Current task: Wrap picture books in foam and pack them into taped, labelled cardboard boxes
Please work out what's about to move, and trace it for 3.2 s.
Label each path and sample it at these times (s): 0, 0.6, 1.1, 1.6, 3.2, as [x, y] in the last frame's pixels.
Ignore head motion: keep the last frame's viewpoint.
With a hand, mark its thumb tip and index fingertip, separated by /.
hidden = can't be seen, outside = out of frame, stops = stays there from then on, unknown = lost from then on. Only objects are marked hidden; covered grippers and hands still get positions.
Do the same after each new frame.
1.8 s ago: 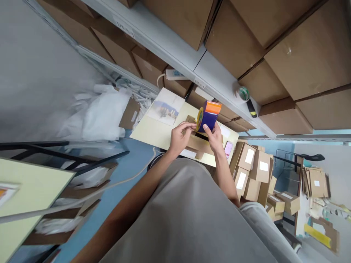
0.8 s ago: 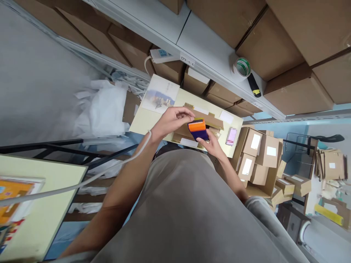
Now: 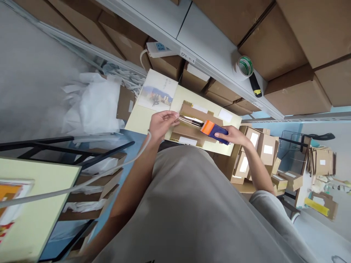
orange and blue tape dispenser: [214, 131] [206, 125] [202, 124] [203, 125] [224, 133]
left hand: [181, 114]/[177, 116] [175, 115]/[173, 116] [174, 114]/[171, 115] [176, 116]/[173, 115] [176, 119]/[171, 112]
right hand: [212, 135]/[218, 138] [204, 127]/[212, 130] [197, 126]/[208, 129] [196, 127]/[208, 129] [218, 133]/[220, 133]

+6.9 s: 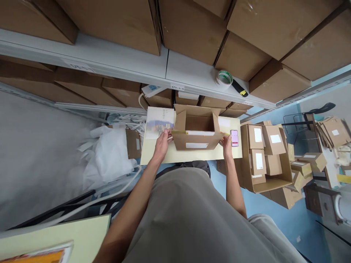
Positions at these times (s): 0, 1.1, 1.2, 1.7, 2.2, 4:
white picture book: [160, 123] [160, 123] [160, 123] [160, 122] [156, 115] [201, 135]
left hand: [166, 129]/[173, 130] [164, 136]/[162, 133] [164, 135]/[162, 133] [160, 126]/[148, 126] [151, 128]/[148, 124] [193, 133]/[197, 132]

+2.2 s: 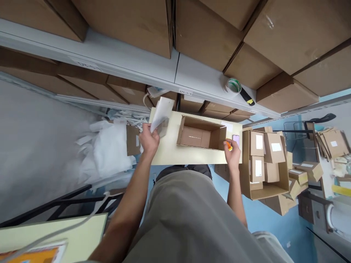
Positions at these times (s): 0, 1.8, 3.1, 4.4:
white picture book: [161, 117] [206, 140] [201, 137] hidden
left hand: [156, 130]/[153, 126] [197, 137]/[200, 136] [192, 153]/[183, 128] [184, 129]/[181, 125]
right hand: [225, 142]/[224, 141] [214, 142]/[221, 134] [209, 153]/[210, 141] [215, 136]/[219, 135]

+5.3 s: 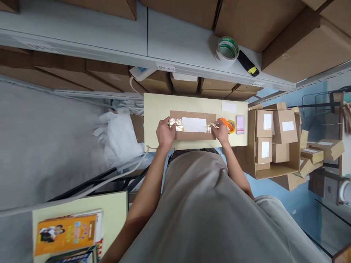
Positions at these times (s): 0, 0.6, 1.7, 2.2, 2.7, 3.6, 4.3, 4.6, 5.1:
orange and blue tape dispenser: [228, 126] [227, 123] [195, 127] [184, 131] [183, 131] [189, 129] [195, 127] [194, 127] [198, 128]
left hand: [174, 124]/[170, 117] [190, 122]/[189, 122] [184, 124]/[185, 122] [176, 123]/[177, 123] [176, 124]/[177, 123] [165, 120]/[164, 121] [159, 124]/[158, 121] [171, 125]/[168, 122] [174, 124]/[171, 124]
right hand: [211, 126]/[213, 124] [221, 129]/[225, 124] [195, 132]/[198, 130] [187, 138]/[195, 134] [185, 139]/[193, 134] [189, 135]/[200, 132] [191, 132]/[204, 130] stops

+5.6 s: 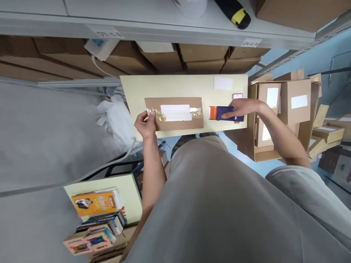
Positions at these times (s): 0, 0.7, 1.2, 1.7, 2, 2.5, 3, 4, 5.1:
orange and blue tape dispenser: [225, 113] [217, 106] [219, 105] [219, 106] [219, 106] [219, 106] [219, 106] [215, 119] [218, 130]
cardboard box with white labels: [174, 114] [175, 113] [175, 113] [175, 112] [173, 112] [166, 100] [165, 107] stops
left hand: [152, 112]/[150, 111] [151, 112]/[149, 111] [151, 111]/[150, 110] [158, 110]/[152, 109] [164, 112]/[156, 107] [160, 120]/[149, 110] [164, 125]/[145, 118] [216, 129]/[213, 126] [206, 145]/[207, 141]
right hand: [221, 118]/[230, 116] [211, 112]/[213, 109] [218, 112]/[219, 107] [193, 112]/[201, 105] [195, 109]/[199, 105] [193, 116]/[198, 111] [209, 120]/[210, 110] [216, 127]/[211, 124] [220, 140]/[219, 134]

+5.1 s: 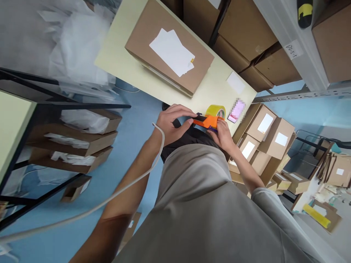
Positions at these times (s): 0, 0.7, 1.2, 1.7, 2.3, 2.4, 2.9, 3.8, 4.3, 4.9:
orange and blue tape dispenser: [210, 120] [217, 122] [218, 122] [215, 126] [207, 130] [208, 132] [207, 127] [212, 108] [210, 108] [199, 110]
cardboard box with white labels: [169, 50] [169, 50] [169, 50] [169, 50] [169, 50] [169, 50] [169, 50] [169, 50] [169, 50] [185, 52]
left hand: [194, 119]/[197, 117] [198, 130]/[203, 128] [195, 127]/[205, 123] [187, 138]/[200, 133] [189, 130]/[194, 132] [188, 136]/[195, 138] [187, 128]/[188, 126] [173, 88]/[174, 91] [172, 78]/[162, 77] [190, 78]/[174, 64]
right hand: [207, 131]/[208, 125] [216, 131]/[212, 124] [219, 130]/[214, 125] [217, 132]/[212, 129] [208, 139]/[205, 134] [211, 139]/[206, 135] [204, 140]/[208, 136] [207, 114]/[212, 114] [205, 114]/[210, 115] [194, 118]/[198, 117]

